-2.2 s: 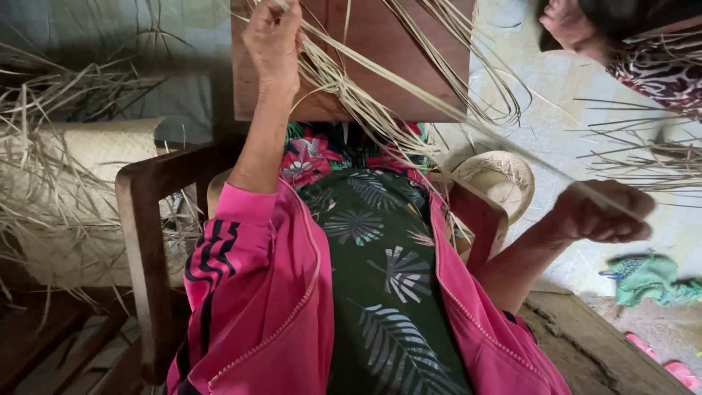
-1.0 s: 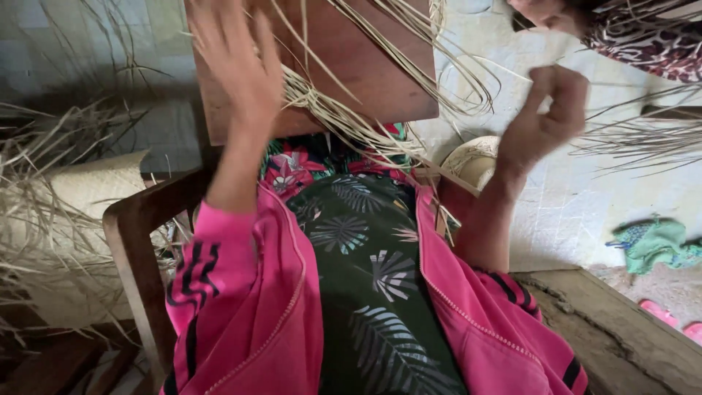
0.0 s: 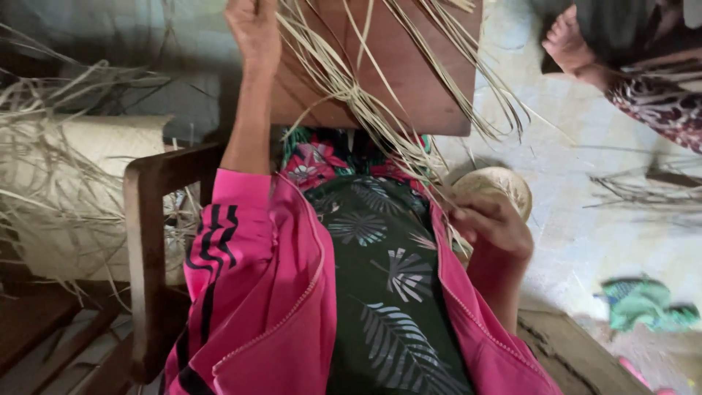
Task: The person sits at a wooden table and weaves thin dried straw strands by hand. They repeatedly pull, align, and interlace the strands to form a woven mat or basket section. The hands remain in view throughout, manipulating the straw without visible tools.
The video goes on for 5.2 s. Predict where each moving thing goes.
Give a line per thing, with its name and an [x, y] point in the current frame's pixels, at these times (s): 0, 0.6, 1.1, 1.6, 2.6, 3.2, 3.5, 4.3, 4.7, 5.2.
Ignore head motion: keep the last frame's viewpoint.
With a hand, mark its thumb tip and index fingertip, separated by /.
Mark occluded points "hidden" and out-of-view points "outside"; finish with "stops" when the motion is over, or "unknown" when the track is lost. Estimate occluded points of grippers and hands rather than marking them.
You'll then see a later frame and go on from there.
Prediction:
long single straw strand: [367, 134] [367, 120] [371, 123] [366, 133] [340, 166] [373, 105] [363, 150] [368, 134] [345, 80] [307, 118]
left hand: outside/[257, 19] [257, 4]/[263, 9] [237, 2]/[235, 10] [315, 92]/[306, 55] [283, 60]/[289, 73] [379, 107]/[372, 112] [347, 93]/[341, 95] [384, 143]/[375, 150] [252, 51]/[238, 69] [381, 117]/[382, 116]
right hand: [462, 215]/[443, 197] [512, 248]/[492, 249] [517, 220]/[510, 212] [390, 144]/[387, 150] [442, 147]/[444, 155] [381, 108]/[383, 122] [411, 117]/[403, 126] [391, 132]/[384, 127] [494, 97]/[483, 106] [392, 123]/[387, 122]

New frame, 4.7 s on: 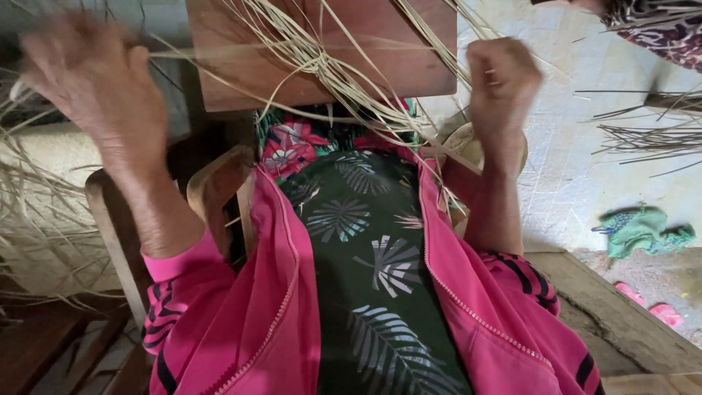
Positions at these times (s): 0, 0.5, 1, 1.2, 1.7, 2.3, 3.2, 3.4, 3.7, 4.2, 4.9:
partly woven straw bundle: [322, 63] [322, 63] [322, 63] [322, 63] [316, 70] [309, 73] [318, 72] [312, 80] [306, 74] [311, 74] [317, 80]
long single straw strand: [296, 49] [260, 102] [282, 107] [296, 74] [316, 65] hidden hidden hidden hidden hidden hidden
left hand: [179, 29]/[169, 55] [345, 89]/[347, 86] [281, 108]/[279, 122] [287, 81]/[285, 94] [310, 69]/[309, 68] [298, 72]/[298, 81] [310, 69]/[308, 80] [303, 70]/[309, 74] [305, 70]/[306, 80] [301, 66]/[299, 81] [311, 71]/[316, 77]
right hand: [472, 46]/[462, 59] [360, 93]/[353, 92] [490, 30]/[481, 23] [465, 33]/[488, 8] [321, 87]/[319, 82] [320, 97]/[323, 96] [335, 80]/[339, 78] [322, 56]/[299, 67] [317, 56]/[304, 53] [322, 54]/[318, 64] [321, 80]/[319, 84]

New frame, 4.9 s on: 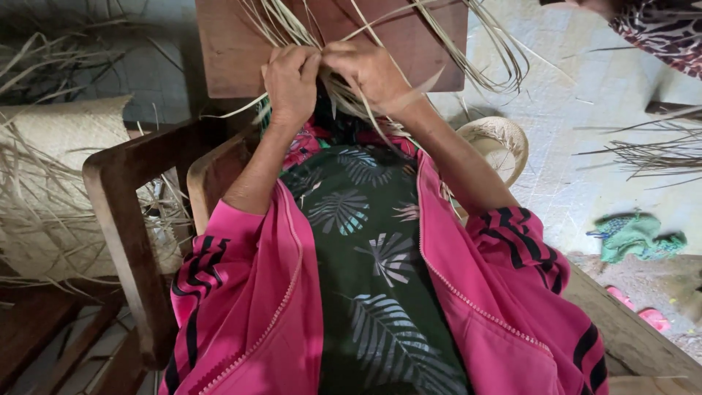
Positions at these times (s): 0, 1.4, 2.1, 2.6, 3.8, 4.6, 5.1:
right hand: [327, 64]/[325, 68] [337, 80]/[332, 80] [334, 79]/[337, 82] [410, 47]/[412, 54] [441, 24]/[447, 21] [388, 206]/[370, 200] [438, 39]/[437, 28]

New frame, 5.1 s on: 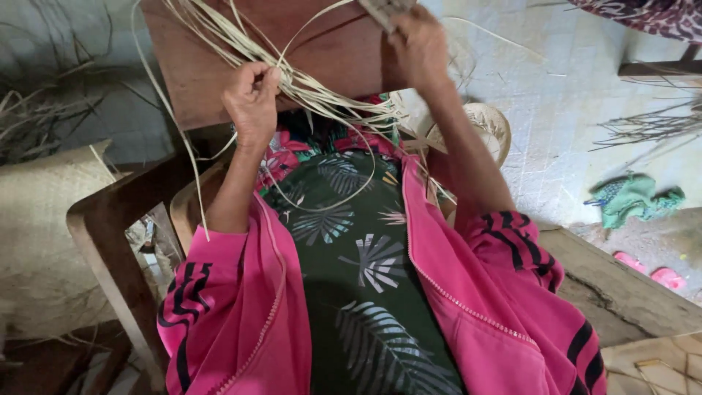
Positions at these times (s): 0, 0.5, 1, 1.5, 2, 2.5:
left hand: [277, 66]/[275, 72] [275, 67]/[278, 74] [281, 58]/[264, 88] [283, 69]/[270, 94] [280, 63]/[260, 87] [287, 71]/[273, 86]
right hand: [394, 37]/[391, 26] [289, 76]/[298, 70] [305, 72]/[308, 73] [289, 81]/[294, 81] [295, 116]/[294, 119] [284, 101]/[285, 94]

